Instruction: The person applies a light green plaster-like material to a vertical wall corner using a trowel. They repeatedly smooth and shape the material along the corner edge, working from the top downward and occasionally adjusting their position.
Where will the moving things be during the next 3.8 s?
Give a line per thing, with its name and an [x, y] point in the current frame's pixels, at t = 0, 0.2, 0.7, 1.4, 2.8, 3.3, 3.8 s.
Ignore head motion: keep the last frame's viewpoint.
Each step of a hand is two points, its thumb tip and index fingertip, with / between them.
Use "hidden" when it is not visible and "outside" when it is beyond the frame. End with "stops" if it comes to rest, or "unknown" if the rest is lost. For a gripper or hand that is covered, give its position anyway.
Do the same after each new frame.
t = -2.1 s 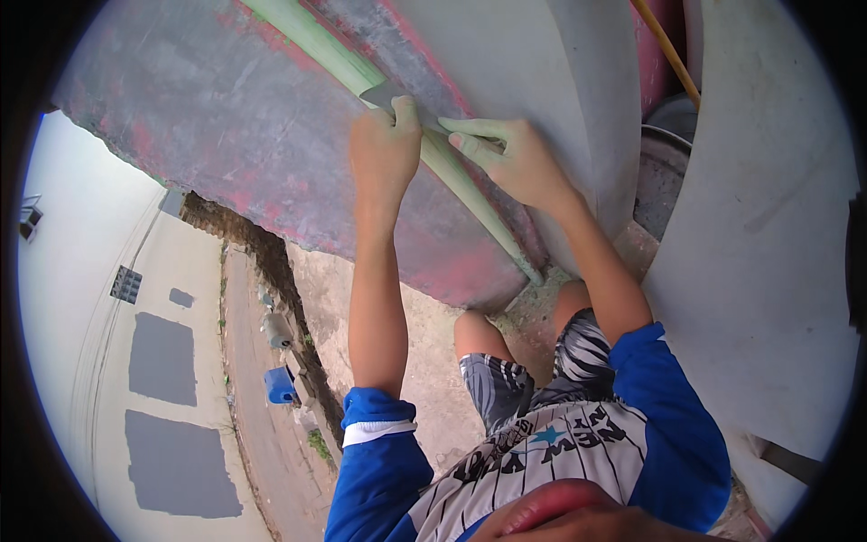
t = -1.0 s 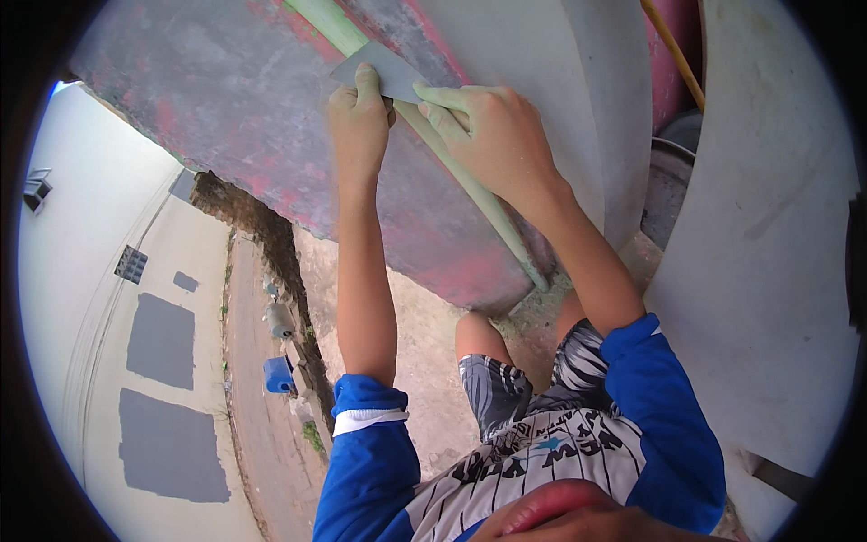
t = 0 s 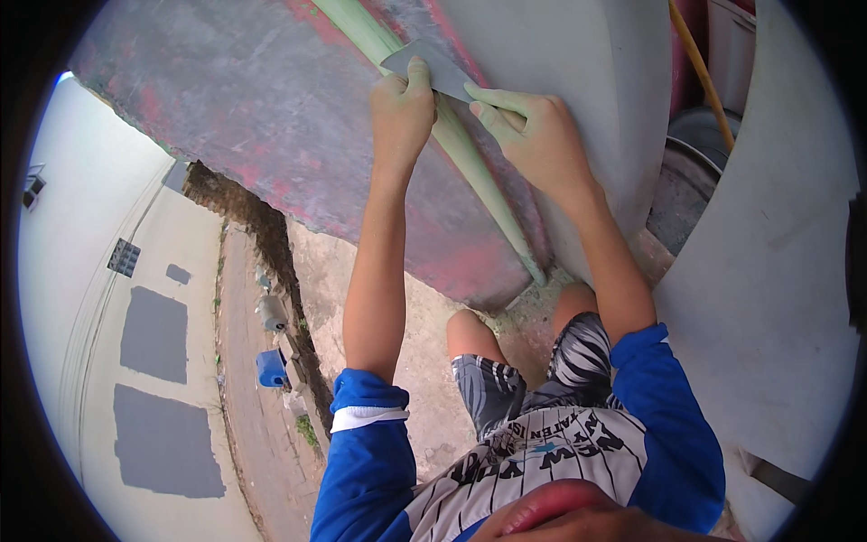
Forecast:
metal putty knife with wooden handle: [447, 77] [448, 80] [433, 66] [384, 16] [275, 27] [492, 299] [502, 329]
left hand: [416, 56]/[431, 101] [414, 59]/[433, 105] [398, 43]/[414, 83] [348, 6]/[361, 34] [254, 32]/[273, 56] [414, 277]/[433, 286] [479, 304]/[479, 301]
right hand: [481, 110]/[478, 90] [479, 111]/[476, 91] [460, 97]/[459, 77] [408, 48]/[414, 32] [307, 66]/[304, 42] [512, 324]/[507, 307] [513, 338]/[515, 309]

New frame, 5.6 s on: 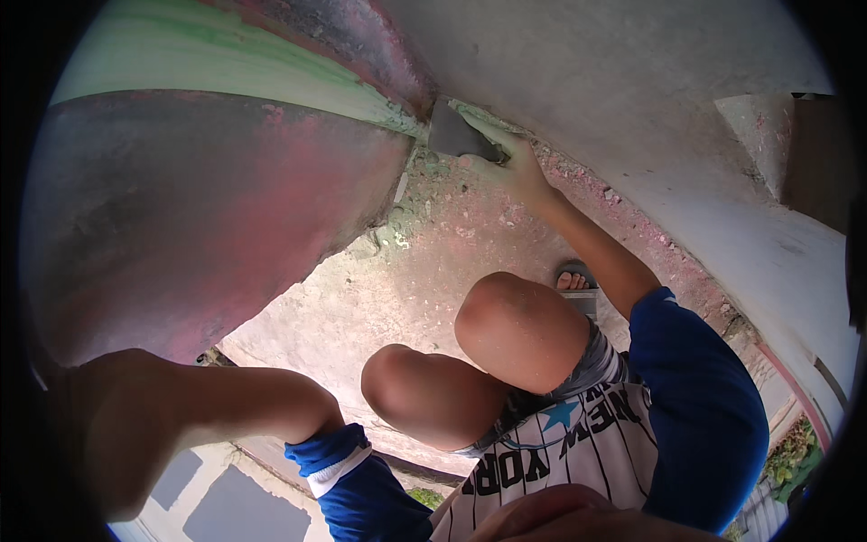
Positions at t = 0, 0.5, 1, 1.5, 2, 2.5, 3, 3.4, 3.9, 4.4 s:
metal putty knife with wooden handle: [461, 137] [421, 129] [370, 76] [426, 116] [462, 125] [434, 138] [408, 118] [409, 126] [429, 142] [406, 136]
right hand: [458, 162]/[464, 111] [415, 157]/[416, 101] [366, 122]/[380, 47] [426, 146]/[421, 90] [467, 152]/[465, 110] [431, 156]/[437, 113] [406, 148]/[416, 94] [403, 158]/[422, 99] [417, 165]/[439, 116] [395, 162]/[421, 112]

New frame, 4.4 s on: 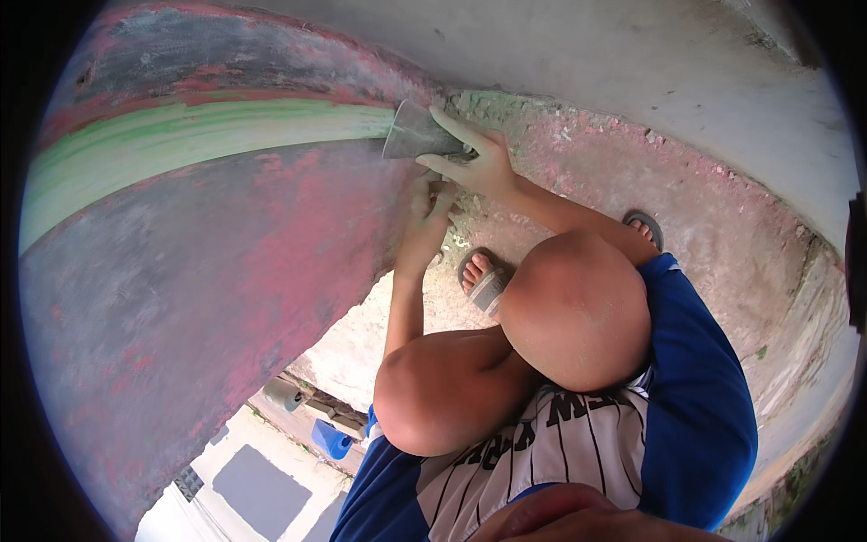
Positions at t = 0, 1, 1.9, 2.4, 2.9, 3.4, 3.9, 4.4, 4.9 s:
metal putty knife with wooden handle: [425, 135] [442, 125] [402, 107] [348, 110] [379, 112] [388, 116] [366, 123] [302, 101] [360, 114]
left hand: [452, 187]/[443, 172] [456, 195]/[458, 182] [458, 192]/[465, 180] [446, 183]/[453, 170] [365, 158]/[399, 152] [339, 147]/[376, 162] [305, 152]/[340, 183] [223, 141]/[281, 182] [299, 147]/[335, 179]
right hand: [423, 163]/[430, 110] [441, 152]/[429, 99] [412, 137]/[388, 81] [377, 143]/[339, 70] [398, 146]/[377, 73] [405, 148]/[385, 76] [364, 159]/[342, 71] [328, 153]/[294, 60] [373, 153]/[338, 65]

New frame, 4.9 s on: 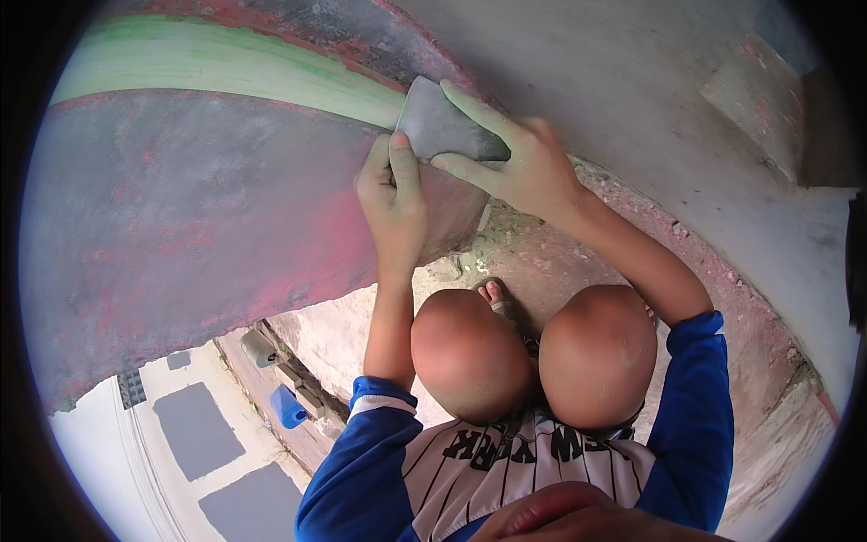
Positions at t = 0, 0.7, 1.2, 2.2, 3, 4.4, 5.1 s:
metal putty knife with wooden handle: [451, 130] [487, 108] [429, 92] [619, 207] [674, 246] [415, 127] [422, 108]
left hand: [397, 135]/[412, 171] [460, 154]/[461, 148] [293, 388]/[293, 368] [596, 438]/[600, 430] [586, 439]/[590, 432] [479, 245]/[476, 215] [246, 343]/[165, 362]
right hand: [449, 163]/[448, 86] [477, 146]/[467, 63] [405, 133]/[431, 49] [621, 243]/[620, 202] [672, 280]/[675, 245] [406, 168]/[411, 83] [423, 155]/[410, 76]

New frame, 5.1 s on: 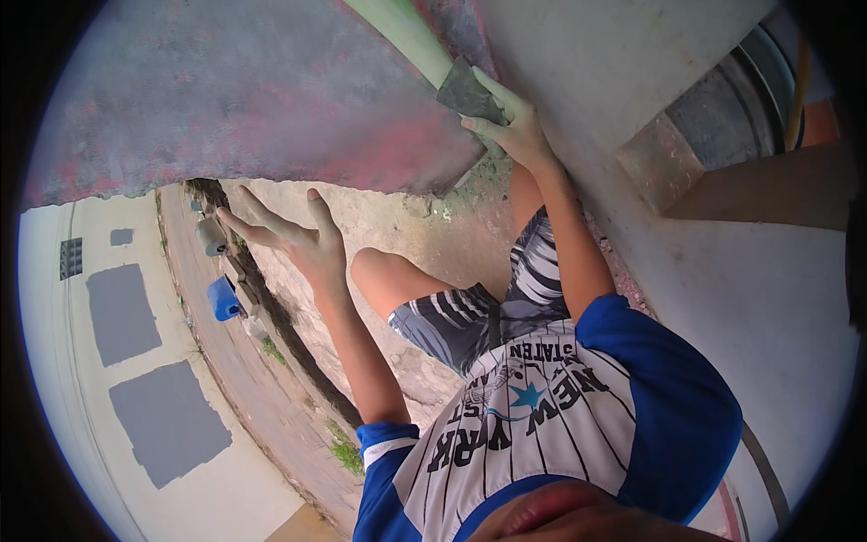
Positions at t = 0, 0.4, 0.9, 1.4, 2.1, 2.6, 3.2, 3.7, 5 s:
metal putty knife with wooden handle: [473, 98] [485, 102] [480, 101] [454, 57] [432, 27] [443, 67] outside [436, 67] [426, 34]
left hand: [312, 188]/[242, 182] [345, 142]/[253, 139] [343, 140]/[258, 144] [341, 143]/[262, 148] [344, 141]/[254, 151] [348, 141]/[250, 149] [478, 158]/[431, 118] [497, 150]/[502, 128] [505, 113]/[537, 116]
right hand: [463, 124]/[473, 75] [474, 129]/[482, 81] [474, 126]/[473, 76] [445, 91]/[447, 27] [424, 63]/outside [424, 99]/[441, 26] [370, 38]/outside [420, 84]/[455, 20] [423, 29]/[440, 60]

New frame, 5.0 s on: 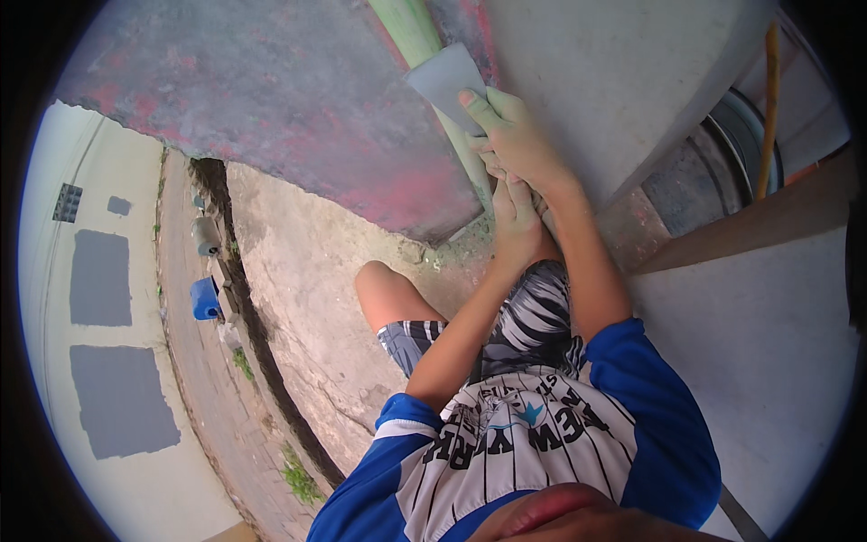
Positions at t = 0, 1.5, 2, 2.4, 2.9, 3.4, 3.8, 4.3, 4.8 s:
metal putty knife with wooden handle: [459, 98] [440, 55] [460, 252] [500, 197] [507, 131] [488, 101] [487, 89] [478, 69] [491, 94]
left hand: [507, 171]/[532, 177] [474, 118]/[504, 125] [468, 301]/[455, 298] [504, 261]/[483, 247] [335, 188]/[317, 164] [280, 174]/[256, 145] stops
right hand: [459, 94]/[466, 120] [402, 24]/[429, 14] [465, 198]/[455, 185] [501, 217]/[500, 200] [507, 157]/[514, 131] [486, 129]/[489, 101] [487, 121]/[491, 91] [477, 108]/[478, 76] [493, 125]/[497, 96]

